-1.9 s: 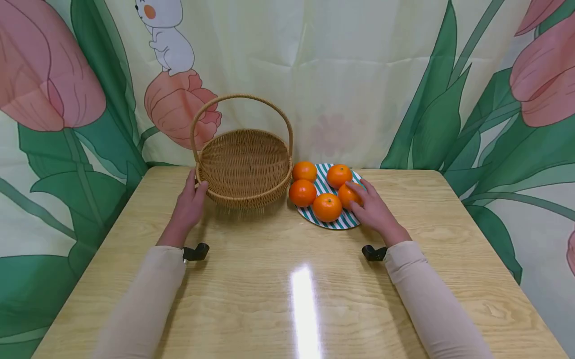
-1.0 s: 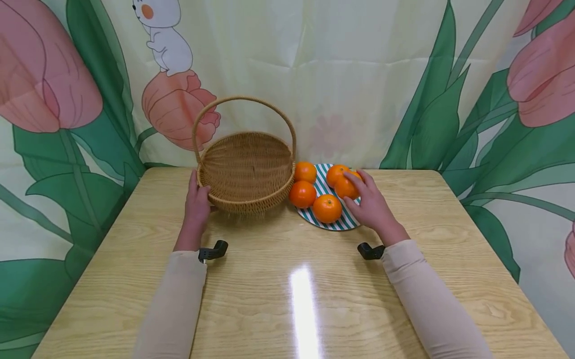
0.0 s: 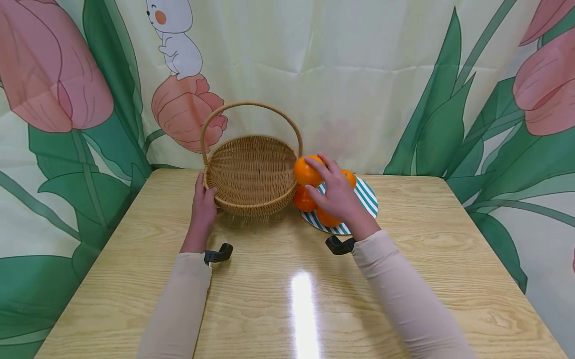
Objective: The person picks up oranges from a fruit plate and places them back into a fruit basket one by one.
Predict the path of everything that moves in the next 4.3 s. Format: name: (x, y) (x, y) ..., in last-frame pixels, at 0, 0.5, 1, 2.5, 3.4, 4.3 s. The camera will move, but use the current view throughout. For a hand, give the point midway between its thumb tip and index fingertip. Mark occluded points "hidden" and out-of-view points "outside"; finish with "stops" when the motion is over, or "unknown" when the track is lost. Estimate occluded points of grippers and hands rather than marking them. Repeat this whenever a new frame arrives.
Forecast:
orange: (310, 171) (286, 173) (266, 179) (249, 184) (246, 189) (246, 189)
right hand: (309, 172) (284, 173) (265, 178) (257, 191) (305, 191) (325, 205)

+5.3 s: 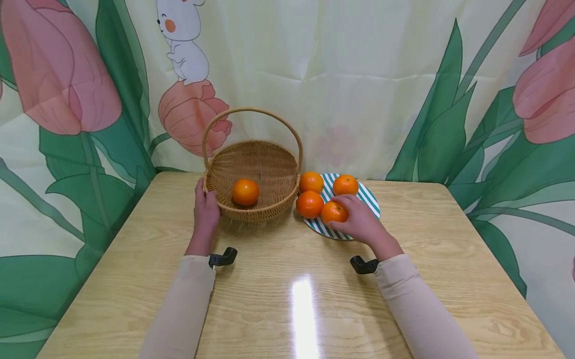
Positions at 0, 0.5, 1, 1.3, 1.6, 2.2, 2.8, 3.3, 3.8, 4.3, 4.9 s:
orange: (334, 214) (326, 200) (306, 184) (296, 181) (285, 179) (274, 183) (268, 190) (266, 194) stops
right hand: (333, 212) (325, 200) (306, 184) (295, 180) (285, 178) (272, 182) (266, 188) (263, 191) (266, 193) (278, 190) (296, 189)

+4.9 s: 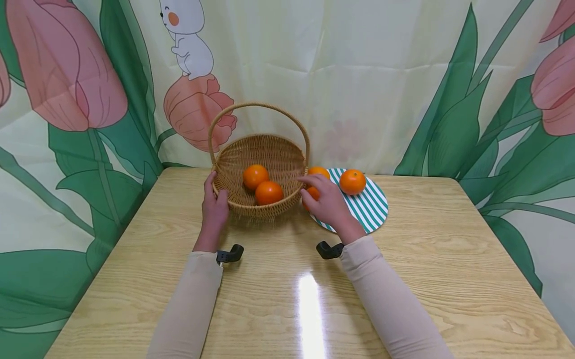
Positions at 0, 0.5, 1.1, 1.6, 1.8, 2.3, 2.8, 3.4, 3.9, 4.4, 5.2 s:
orange: (313, 195) (313, 195) (315, 198) (313, 199) (313, 200) (316, 201) (320, 199) (324, 185) (313, 174) (299, 173) (286, 174)
right hand: (303, 185) (311, 190) (312, 195) (313, 199) (314, 199) (316, 199) (321, 194) (325, 181) (314, 171) (299, 171) (286, 174)

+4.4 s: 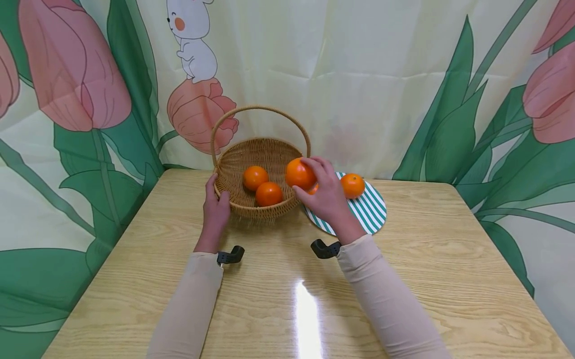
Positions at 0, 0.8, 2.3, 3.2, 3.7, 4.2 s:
orange: (301, 175) (288, 176) (274, 176) stops
right hand: (301, 173) (287, 176) (305, 178) (312, 187) (311, 190) (314, 193)

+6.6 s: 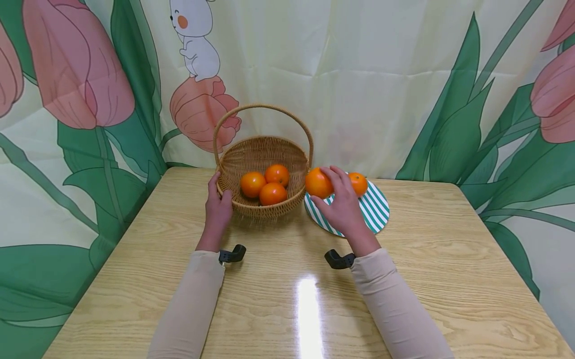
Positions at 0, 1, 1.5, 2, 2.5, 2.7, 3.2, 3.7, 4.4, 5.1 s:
orange: (319, 182) (299, 175) (287, 178) (281, 180) (284, 185) (288, 184) stops
right hand: (319, 183) (298, 177) (288, 178) (281, 180) (285, 181) (291, 181) (315, 179) (338, 174) (351, 178) (349, 183)

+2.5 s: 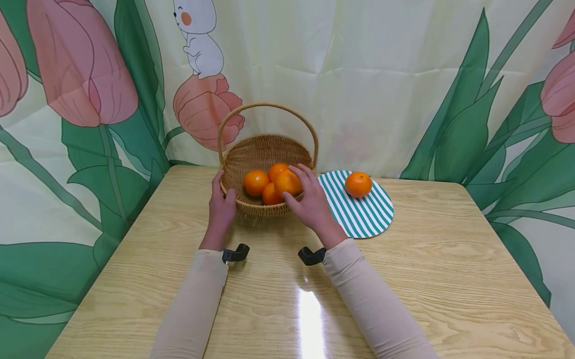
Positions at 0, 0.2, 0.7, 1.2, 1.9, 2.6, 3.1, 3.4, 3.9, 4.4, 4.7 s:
orange: (358, 184) (358, 184) (358, 184) (358, 184) (356, 181) (354, 185) (348, 181) (342, 179) (337, 175) (330, 170) (321, 168)
right hand: (289, 180) (295, 180) (319, 179) (342, 174) (355, 178) (354, 182) (347, 178) (342, 175) (336, 172) (329, 168) (320, 168)

